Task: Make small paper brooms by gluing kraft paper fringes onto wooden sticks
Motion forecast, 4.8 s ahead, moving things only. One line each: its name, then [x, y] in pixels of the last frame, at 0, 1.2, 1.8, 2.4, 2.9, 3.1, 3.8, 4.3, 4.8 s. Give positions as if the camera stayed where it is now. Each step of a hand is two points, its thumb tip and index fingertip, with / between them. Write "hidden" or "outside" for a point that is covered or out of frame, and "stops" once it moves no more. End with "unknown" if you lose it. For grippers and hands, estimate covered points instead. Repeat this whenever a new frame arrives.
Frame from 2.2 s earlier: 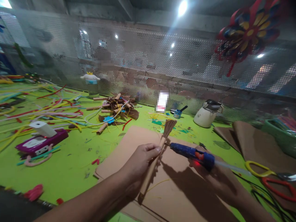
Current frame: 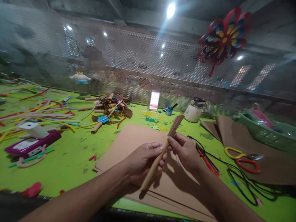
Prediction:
kraft paper broom: [162, 152] [159, 151] [159, 152] [161, 152] [155, 148] [151, 144] [152, 143] stops
left hand: [165, 149]/[170, 150] [164, 146]/[163, 153] [162, 149]/[162, 153] [163, 148]/[167, 150] [161, 144]/[160, 147] [157, 142]/[156, 143] [157, 140]/[155, 142] [156, 139]/[156, 142] [156, 137]/[157, 142]
right hand: [169, 139]/[169, 144] [164, 143]/[163, 148] [161, 146]/[161, 150] [165, 145]/[163, 152] [164, 146]/[162, 148] [154, 169]/[151, 155] [154, 157]/[157, 162] [154, 152]/[155, 159] [155, 153]/[156, 161]

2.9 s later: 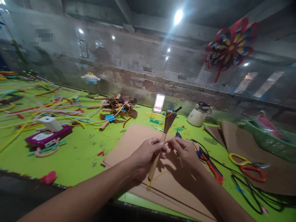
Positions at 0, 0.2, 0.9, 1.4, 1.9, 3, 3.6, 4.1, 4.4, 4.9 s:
kraft paper broom: [160, 147] [157, 143] [158, 142] [159, 144] [160, 143] [155, 137] [157, 136] [157, 139] [157, 141] [155, 142]
blue hot glue gun: [179, 137] [179, 137] [179, 137] [179, 137] [179, 137] [179, 137] [179, 137] [180, 144] [180, 145] [190, 136]
left hand: [167, 144]/[166, 146] [164, 141]/[162, 142] [163, 139]/[161, 142] [162, 139]/[161, 141] [162, 136]/[163, 141] [155, 128]/[157, 132] [155, 130]/[157, 130] unknown
right hand: [170, 145]/[168, 148] [160, 167]/[157, 154] [159, 155]/[162, 161] [160, 151]/[161, 157] [161, 151]/[162, 159] [159, 160]/[163, 166] [161, 158]/[164, 165] [182, 144]/[180, 144] [186, 152]/[182, 147] [189, 142]/[186, 146]

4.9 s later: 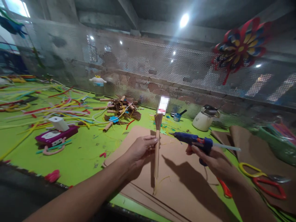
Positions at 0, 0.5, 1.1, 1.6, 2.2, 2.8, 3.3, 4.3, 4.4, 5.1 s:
kraft paper broom: [157, 146] [159, 148] [159, 148] [159, 148] [158, 147] [159, 149] [158, 148] [156, 144] [156, 144] [163, 141]
blue hot glue gun: [194, 141] [186, 146] [187, 146] [188, 147] [188, 151] [190, 147] [188, 154] [193, 152] [198, 143] [188, 151]
right hand: [193, 148]/[190, 152] [186, 153]/[184, 153] [187, 153]/[185, 155] [187, 154]/[187, 158] [189, 161]/[187, 162] [189, 154]/[189, 158] [191, 166]/[188, 168] [193, 161]/[192, 165] [194, 151]/[193, 154] [174, 156]/[170, 152]

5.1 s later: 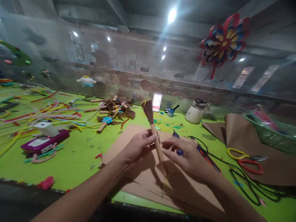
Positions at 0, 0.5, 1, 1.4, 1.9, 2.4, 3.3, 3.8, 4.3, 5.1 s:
kraft paper broom: [156, 137] [154, 136] [155, 139] [158, 139] [158, 140] [162, 145] [152, 142] [154, 145] stops
left hand: [159, 137]/[159, 136] [157, 141]/[160, 139] [159, 143]/[160, 142] [159, 138]/[159, 137] [161, 138]/[162, 139] [165, 144]/[164, 146] [156, 141]/[156, 142] [156, 139]/[156, 144] [157, 141]/[157, 145] [160, 145]/[160, 148]
right hand: [167, 150]/[164, 146] [165, 154]/[159, 148] [165, 159]/[162, 158] [164, 157]/[160, 153] [163, 157]/[160, 148] [165, 161]/[162, 157] [155, 156]/[158, 159] [156, 159]/[156, 156] [158, 162]/[157, 163] [159, 160]/[159, 160]

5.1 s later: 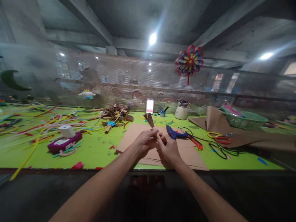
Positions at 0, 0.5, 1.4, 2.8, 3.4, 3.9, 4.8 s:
kraft paper broom: [155, 131] [152, 131] [182, 125] [105, 136] [147, 134] [149, 139] [147, 127]
left hand: [158, 130]/[158, 132] [151, 124]/[152, 124] [141, 116]/[140, 119] [93, 158]/[96, 157] [145, 135]/[140, 138] [144, 141]/[143, 142] [144, 132]/[140, 137]
right hand: [159, 140]/[159, 141] [159, 140]/[161, 148] [206, 131]/[211, 141] [163, 162]/[161, 160] [181, 164]/[177, 164] [201, 133]/[199, 132] [209, 134]/[205, 135]

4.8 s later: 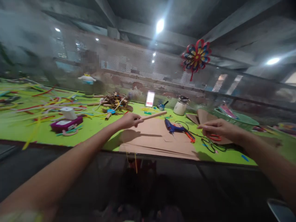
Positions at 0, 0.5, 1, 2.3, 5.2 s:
kraft paper broom: [146, 118] [152, 91] [163, 94] [157, 123] [145, 105]
left hand: [143, 122]/[138, 126] [150, 97]/[151, 100] [165, 100]/[162, 104] [148, 127]/[147, 129] [129, 106]/[126, 109]
right hand: [203, 129]/[198, 131] [166, 130]/[164, 134] [175, 128]/[172, 133] [196, 140]/[185, 135] [166, 116]/[163, 118]

